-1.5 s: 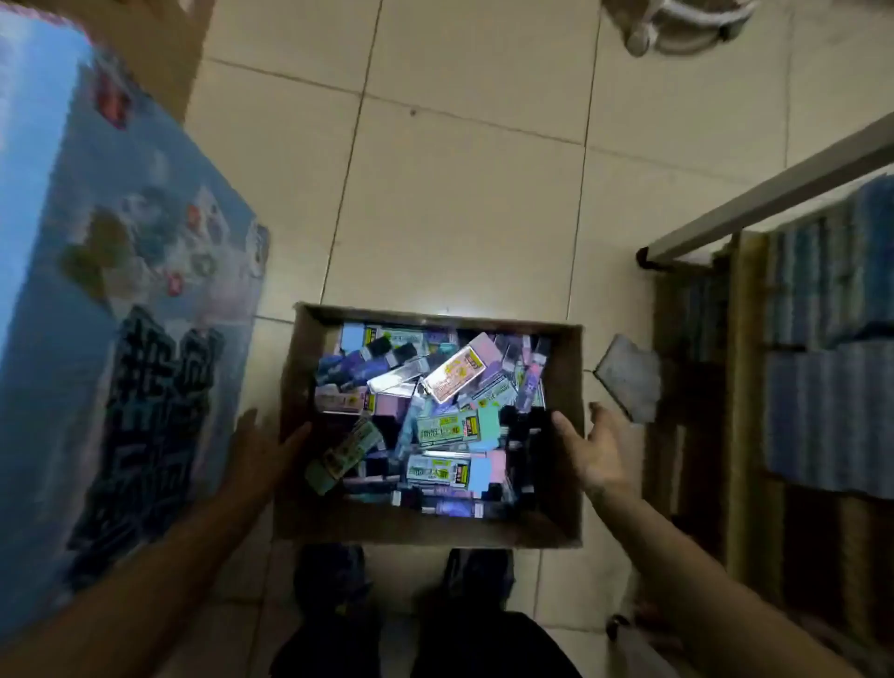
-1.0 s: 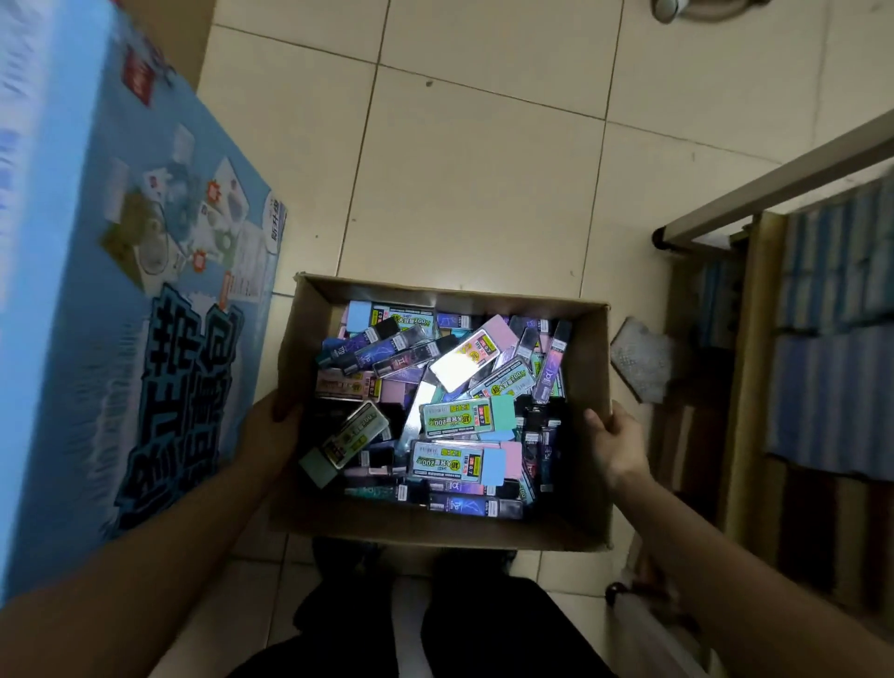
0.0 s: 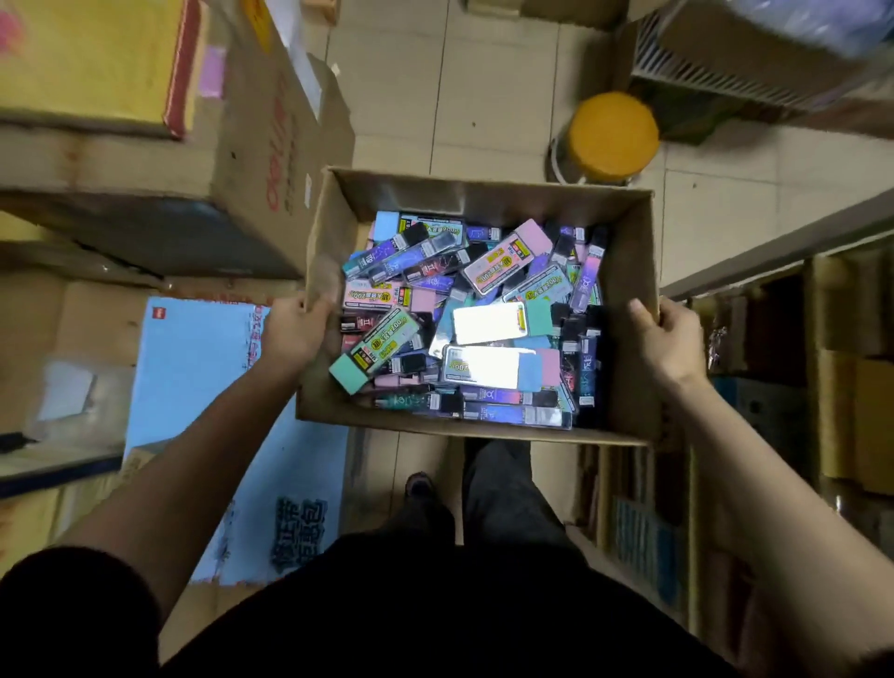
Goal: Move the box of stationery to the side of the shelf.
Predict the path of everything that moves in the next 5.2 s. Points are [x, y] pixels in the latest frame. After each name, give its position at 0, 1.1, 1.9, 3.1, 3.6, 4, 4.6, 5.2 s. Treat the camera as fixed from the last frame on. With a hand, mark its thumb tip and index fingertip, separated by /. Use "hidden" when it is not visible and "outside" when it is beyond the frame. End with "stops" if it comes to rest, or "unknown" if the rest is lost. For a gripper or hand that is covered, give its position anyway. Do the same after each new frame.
open cardboard box of stationery: [479, 310] outside outside outside outside outside outside outside
blue-capped pencil lead case: [492, 368] outside outside outside outside outside outside outside
pink-capped pencil lead case: [528, 365] outside outside outside outside outside outside outside
green-capped pencil lead case: [503, 322] outside outside outside outside outside outside outside
green-capped pencil lead case: [374, 350] outside outside outside outside outside outside outside
left hand: [328, 292]/[328, 313] outside outside outside outside outside outside outside
right hand: [634, 300]/[627, 312] outside outside outside outside outside outside outside

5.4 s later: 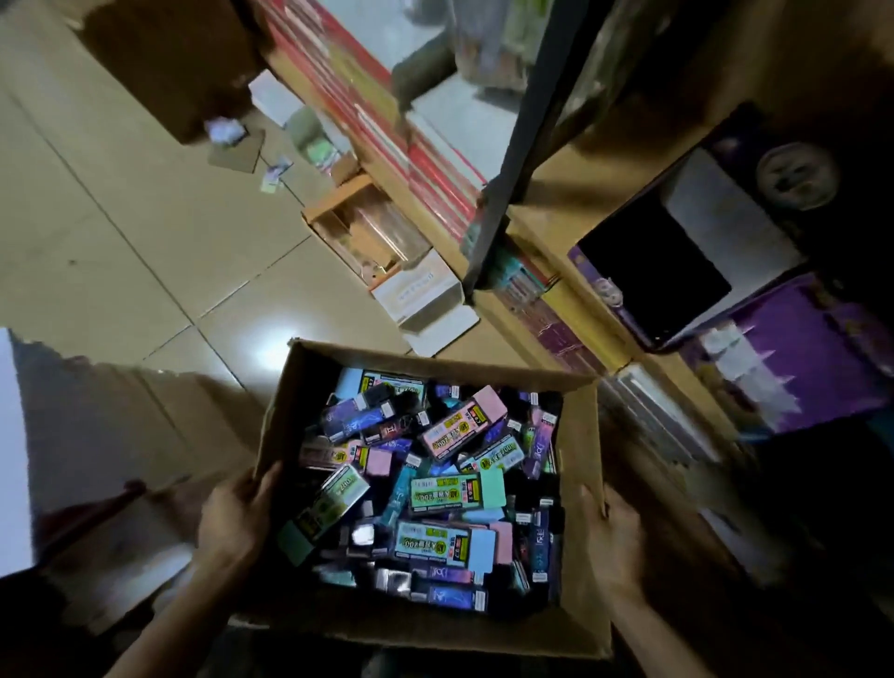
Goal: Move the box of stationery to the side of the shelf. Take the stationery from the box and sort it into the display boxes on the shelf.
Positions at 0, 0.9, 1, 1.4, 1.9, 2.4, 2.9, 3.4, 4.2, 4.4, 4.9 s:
open cardboard box of stationery: [430, 500] [438, 460] [436, 470] [522, 456] stops
blue-capped pencil lead case: [444, 545] [453, 462] [452, 467] [451, 474] [451, 474] [454, 470] [480, 457] [532, 471] [819, 494] [790, 504] [806, 514]
pink-capped pencil lead case: [483, 540] [473, 456] [472, 458] [468, 464] [468, 464] [467, 463] hidden hidden [626, 473] [633, 456] [668, 469]
green-capped pencil lead case: [457, 492] [457, 437] [453, 441] [452, 448] [452, 448] [452, 445] [463, 438] [523, 449] [640, 455] [646, 440] [682, 454]
green-capped pencil lead case: [323, 513] [390, 460] [388, 471] [387, 482] [387, 482] [387, 482] [387, 482] hidden hidden hidden hidden
left hand: [279, 466]/[280, 482] [366, 431]/[368, 437] [362, 445]/[363, 448] [384, 442]/[371, 426] [440, 458]/[427, 439] [446, 455]/[443, 437] [458, 449]/[465, 439] [538, 482]/[542, 446] [627, 471]/[643, 444] [637, 455]/[653, 428] [667, 467]/[686, 441]
right hand: [581, 490]/[570, 489] [522, 422]/[518, 425] [519, 423]/[513, 427] [516, 431]/[516, 410] [474, 473]/[482, 461] [467, 466]/[479, 452] [492, 445]/[493, 424] [553, 441]/[561, 440] [879, 494]/[891, 494] [848, 485]/[831, 482] [861, 497]/[845, 492]

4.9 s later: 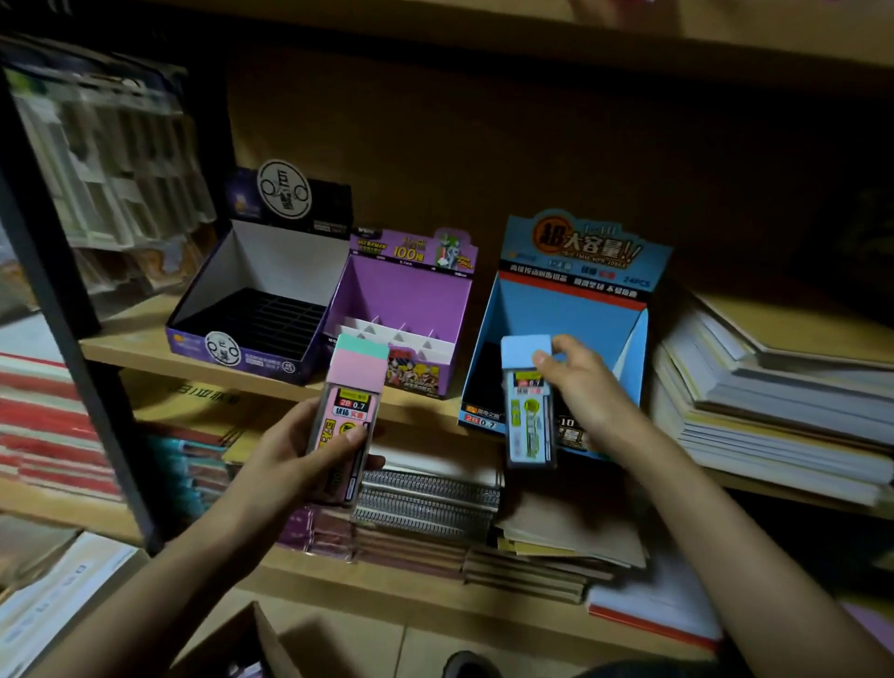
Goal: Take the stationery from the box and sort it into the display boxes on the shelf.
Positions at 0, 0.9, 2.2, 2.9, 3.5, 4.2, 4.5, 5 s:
blue-capped pencil lead case: [528, 400] [512, 315] stops
pink-capped pencil lead case: [345, 426] [349, 416] [596, 294] [559, 325] stops
green-capped pencil lead case: [351, 403] [354, 396] [390, 409] [407, 418] [503, 351] [608, 329] stops
left hand: [356, 437]/[363, 402] [361, 430]/[370, 399] [384, 407]/[407, 397] [393, 417]/[418, 403] [501, 354]/[517, 343] [538, 432]/[527, 388] [535, 435]/[522, 391] [531, 435]/[520, 395]
right hand: [532, 348]/[526, 359] [528, 293]/[529, 310] [617, 268]/[617, 272] [571, 298]/[570, 295] [545, 308]/[530, 325] [623, 314]/[621, 301] [627, 309]/[637, 288] [630, 307]/[625, 289]

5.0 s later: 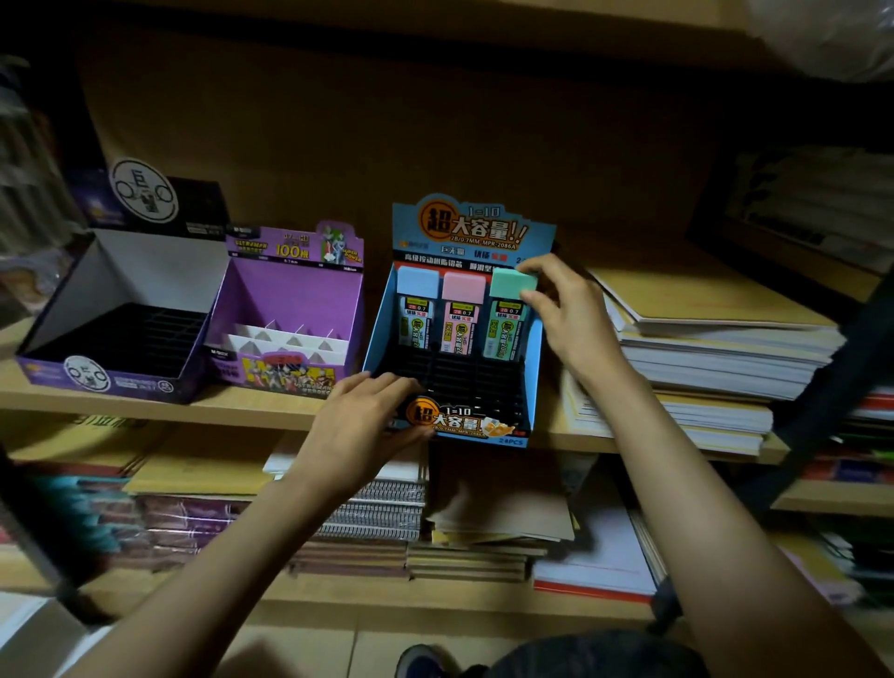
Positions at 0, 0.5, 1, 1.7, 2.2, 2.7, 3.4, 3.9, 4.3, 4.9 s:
blue display box: [458, 338] [458, 338] [458, 338] [458, 338] [467, 334] [426, 317] [421, 307] stops
light purple display box: [286, 315] [286, 315] [283, 313] [270, 309] [254, 311] [259, 311] stops
dark purple and black display box: [126, 298] [126, 298] [132, 297] [117, 312] [173, 313] stops
left hand: [432, 428]/[422, 388] [426, 423]/[424, 379] [164, 429]/[144, 382] [130, 391]/[88, 363] [266, 394]/[254, 337] [286, 391]/[270, 323] outside outside outside outside
right hand: [523, 288]/[516, 270] [512, 301]/[525, 263] [267, 390]/[275, 336] [256, 369]/[240, 333] [363, 365]/[419, 331] [335, 379]/[361, 347] outside/[132, 674] outside outside outside

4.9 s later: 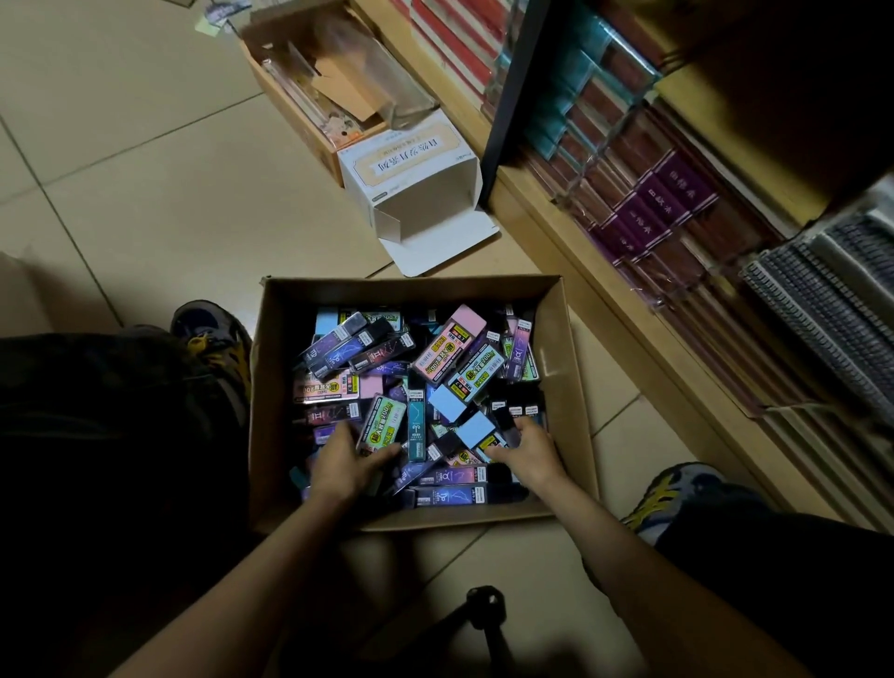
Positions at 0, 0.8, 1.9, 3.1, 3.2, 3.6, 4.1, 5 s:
green-capped pencil lead case: [374, 440] [447, 372] hidden hidden hidden hidden hidden hidden
blue-capped pencil lead case: [490, 446] [507, 375] hidden hidden hidden hidden hidden outside
slim purple lead tube with black cap: hidden [541, 387] hidden outside outside stops
left hand: [400, 446]/[366, 442] [453, 363]/[443, 368] unknown
right hand: [483, 450]/[508, 424] [503, 364]/[502, 347] unknown

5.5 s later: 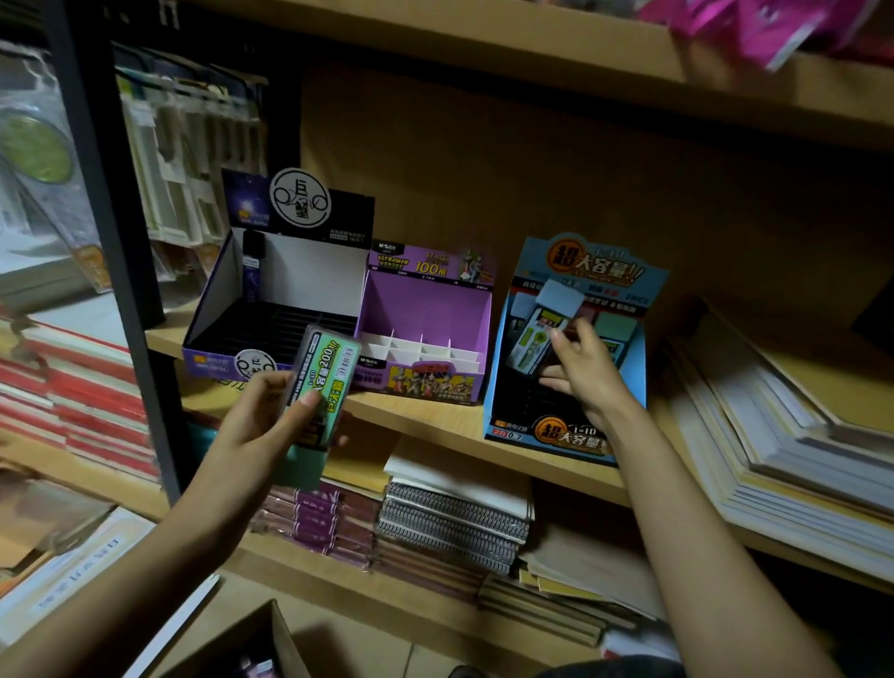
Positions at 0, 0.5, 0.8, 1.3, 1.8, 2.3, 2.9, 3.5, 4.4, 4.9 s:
green-capped pencil lead case: [313, 408] [321, 411] [330, 416] [332, 421] [332, 373] [468, 419] [634, 342] [608, 362] [591, 385] hidden
blue-capped pencil lead case: [543, 328] [526, 333] [524, 334] [523, 337] [523, 337] [523, 337] [523, 337] [523, 337] [523, 337] hidden
left hand: [306, 393]/[315, 379] [314, 398]/[325, 383] [324, 403]/[334, 390] [332, 409]/[343, 388] [298, 372]/[309, 354] [465, 393]/[475, 377] [520, 468]/[536, 427] [520, 451]/[533, 435] outside outside
right hand: [549, 332]/[546, 327] [537, 337]/[536, 339] [528, 343]/[540, 368] [386, 342]/[372, 350] [389, 383]/[394, 365] [450, 366]/[442, 351] [646, 316]/[643, 297] [618, 341]/[613, 323] outside outside

